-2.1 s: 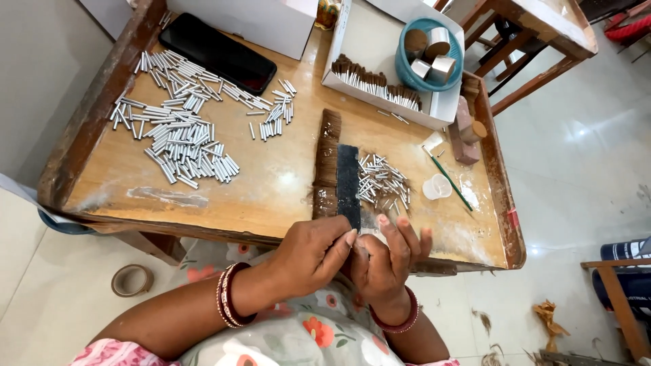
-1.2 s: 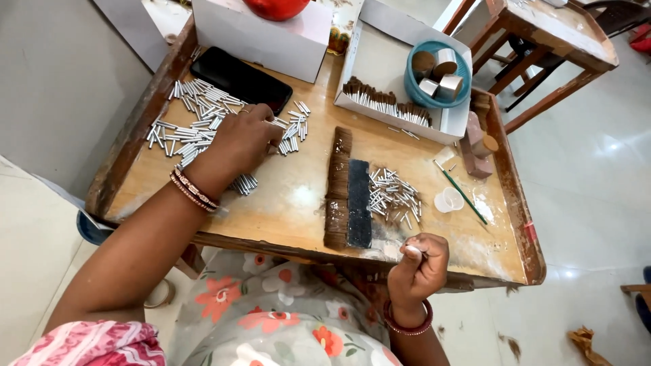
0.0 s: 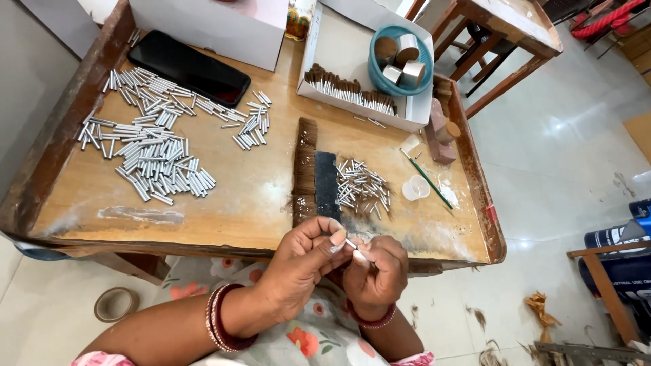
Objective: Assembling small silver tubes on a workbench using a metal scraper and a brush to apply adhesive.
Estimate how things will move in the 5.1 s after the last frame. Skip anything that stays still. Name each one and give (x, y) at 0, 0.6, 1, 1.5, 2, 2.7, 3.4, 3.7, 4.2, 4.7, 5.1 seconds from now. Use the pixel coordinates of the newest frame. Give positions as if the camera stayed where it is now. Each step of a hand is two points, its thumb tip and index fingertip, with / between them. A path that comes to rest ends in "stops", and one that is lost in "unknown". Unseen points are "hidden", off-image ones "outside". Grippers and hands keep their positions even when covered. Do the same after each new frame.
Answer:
left hand: (336, 235)/(340, 236) (337, 246)/(340, 244) (339, 250)/(342, 248) (335, 251)/(337, 250) (311, 245)/(305, 183) (289, 247)/(293, 217) (320, 252)/(313, 242) (333, 257)/(327, 260) (323, 250)/(314, 256) (281, 173)/(273, 172) (225, 126)/(230, 118)
right hand: (362, 249)/(372, 248) (350, 255)/(365, 246) (348, 255)/(358, 250) (351, 252)/(356, 252) (331, 248)/(337, 232) (308, 237)/(311, 235) (340, 254)/(346, 250) (341, 256)/(341, 247) (325, 261)/(331, 235) (356, 243)/(358, 241) (359, 239)/(362, 240)

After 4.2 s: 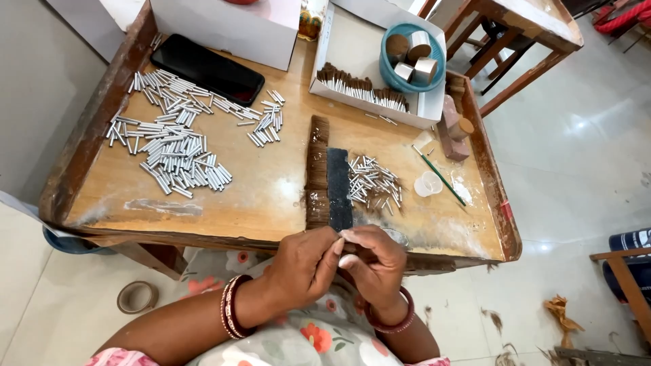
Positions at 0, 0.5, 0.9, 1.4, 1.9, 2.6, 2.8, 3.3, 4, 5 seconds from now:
dark flat metal scraper: (339, 189) (339, 189) (339, 189) (339, 189) (339, 189) (339, 189) (339, 189) (339, 189) (347, 204) (347, 197)
small silver tube: hidden hidden hidden (371, 229) (372, 239) (371, 251) (370, 253) (367, 254) hidden hidden
left hand: (340, 246)/(331, 252) (301, 172)/(293, 171) (249, 127)/(254, 119) (362, 223)/(365, 223) (360, 231)/(364, 232) (358, 246)/(361, 245) (358, 249)/(360, 248) (358, 253)/(358, 255) (335, 246)/(327, 185) (324, 243)/(321, 236)
right hand: (342, 258)/(347, 233) (372, 241)/(374, 239) (376, 238)/(379, 238) (390, 242)/(387, 238) (384, 244)/(391, 244) (371, 254)/(385, 247) (371, 252)/(379, 251) (368, 254)/(376, 254) (351, 246)/(356, 227) (333, 236)/(337, 234)

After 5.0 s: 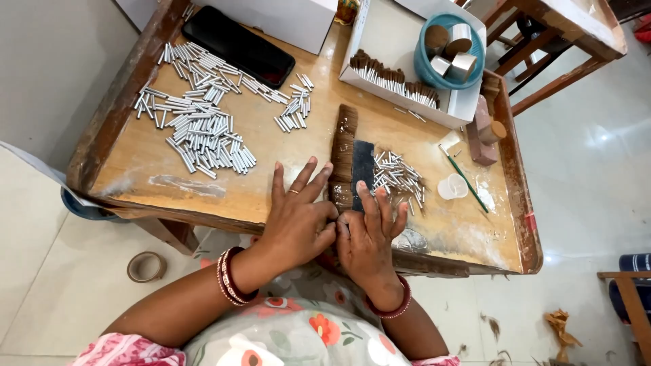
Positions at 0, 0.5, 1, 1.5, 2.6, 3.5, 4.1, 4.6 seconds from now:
small silver tube: hidden hidden hidden hidden hidden (389, 224) (388, 236) (386, 239)
left hand: (332, 229)/(329, 220) (362, 235)/(351, 240) (341, 220)/(335, 229) (360, 234)/(352, 239) (215, 89)/(216, 85) (379, 214)/(383, 217) (374, 225)/(376, 228) (375, 232)/(378, 232)
right hand: (342, 222)/(345, 220) (370, 238)/(373, 234) (376, 239)/(380, 224) (368, 235)/(370, 233) (402, 237)/(404, 235) (405, 242)/(401, 236) (399, 240)/(409, 242) (389, 247)/(406, 245)

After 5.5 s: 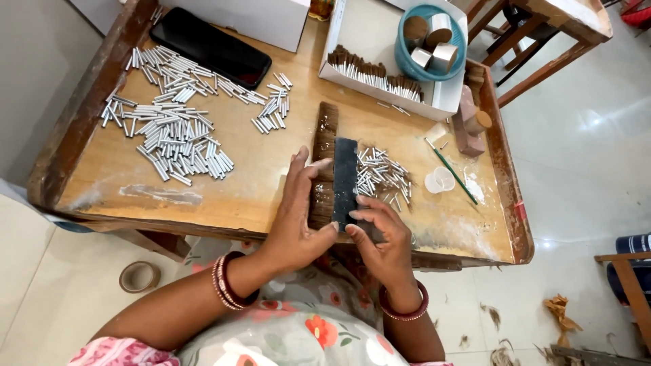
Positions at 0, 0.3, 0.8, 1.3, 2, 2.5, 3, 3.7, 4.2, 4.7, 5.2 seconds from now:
small silver tube: hidden hidden hidden hidden hidden hidden hidden (375, 215) (372, 225) (371, 232) (368, 235)
left hand: (335, 228)/(329, 166) (300, 206)/(274, 155) (315, 227)/(312, 208) (324, 228)/(314, 208) (318, 212)/(318, 221) (344, 233)/(338, 240) (194, 94)/(196, 89) (366, 208)/(369, 208) (360, 216)/(362, 217) (358, 227)/(362, 225) (361, 234)/(364, 236)
right hand: (348, 226)/(355, 213) (331, 234)/(340, 227) (322, 222)/(326, 215) (360, 232)/(366, 226) (378, 233)/(381, 225) (355, 236)/(360, 234) (381, 224)/(385, 223) (392, 230)/(387, 225) (382, 235)/(389, 230) (372, 239)/(387, 233) (369, 236)/(380, 233)

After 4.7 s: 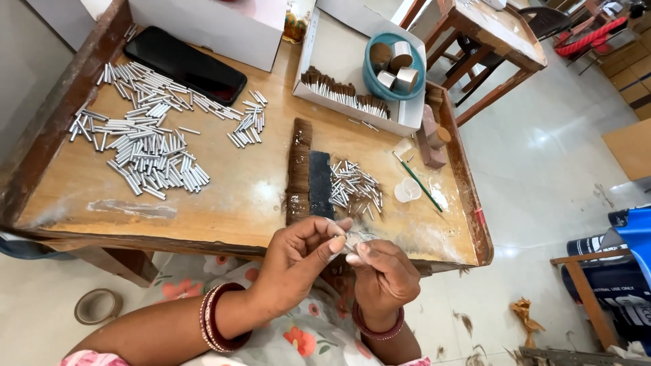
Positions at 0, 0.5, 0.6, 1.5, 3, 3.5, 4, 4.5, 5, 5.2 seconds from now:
small silver tube: hidden hidden hidden hidden hidden hidden hidden (333, 225) (344, 242) (344, 245)
left hand: (335, 242)/(339, 240) (339, 249)/(342, 251) (337, 250)/(342, 249) (301, 228)/(288, 180) (324, 252)/(317, 255) (317, 247)/(311, 254) (193, 137)/(192, 124) (328, 222)/(331, 217) (332, 233)/(335, 235) (330, 237)/(334, 238)
right hand: (349, 253)/(364, 247) (347, 251)/(357, 248) (347, 252)/(356, 250) (319, 244)/(329, 233) (339, 250)/(337, 248) (318, 253)/(325, 244) (356, 240)/(358, 236) (354, 246)/(351, 242) (356, 251)/(360, 245) (353, 250)/(364, 249)

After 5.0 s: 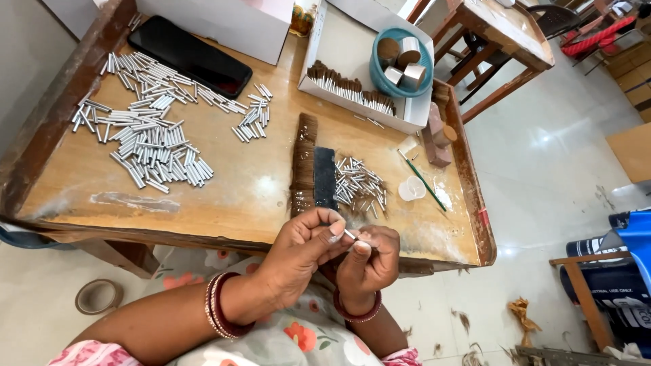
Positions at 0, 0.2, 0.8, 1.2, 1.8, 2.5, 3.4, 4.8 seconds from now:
small silver tube: (350, 234) (350, 237) (350, 246) (350, 251) hidden hidden hidden hidden
left hand: (337, 225)/(340, 227) (335, 229)/(340, 230) (337, 241)/(340, 239) (338, 247)/(344, 248) (309, 244)/(311, 178) (278, 207)/(281, 165) (303, 232)/(299, 210) (323, 234)/(316, 240)
right hand: (362, 243)/(366, 238) (359, 242)/(370, 242) (354, 250)/(368, 246) (350, 251)/(359, 248) (340, 231)/(351, 210) (370, 218)/(354, 176) (312, 223)/(313, 222) (328, 247)/(333, 222)

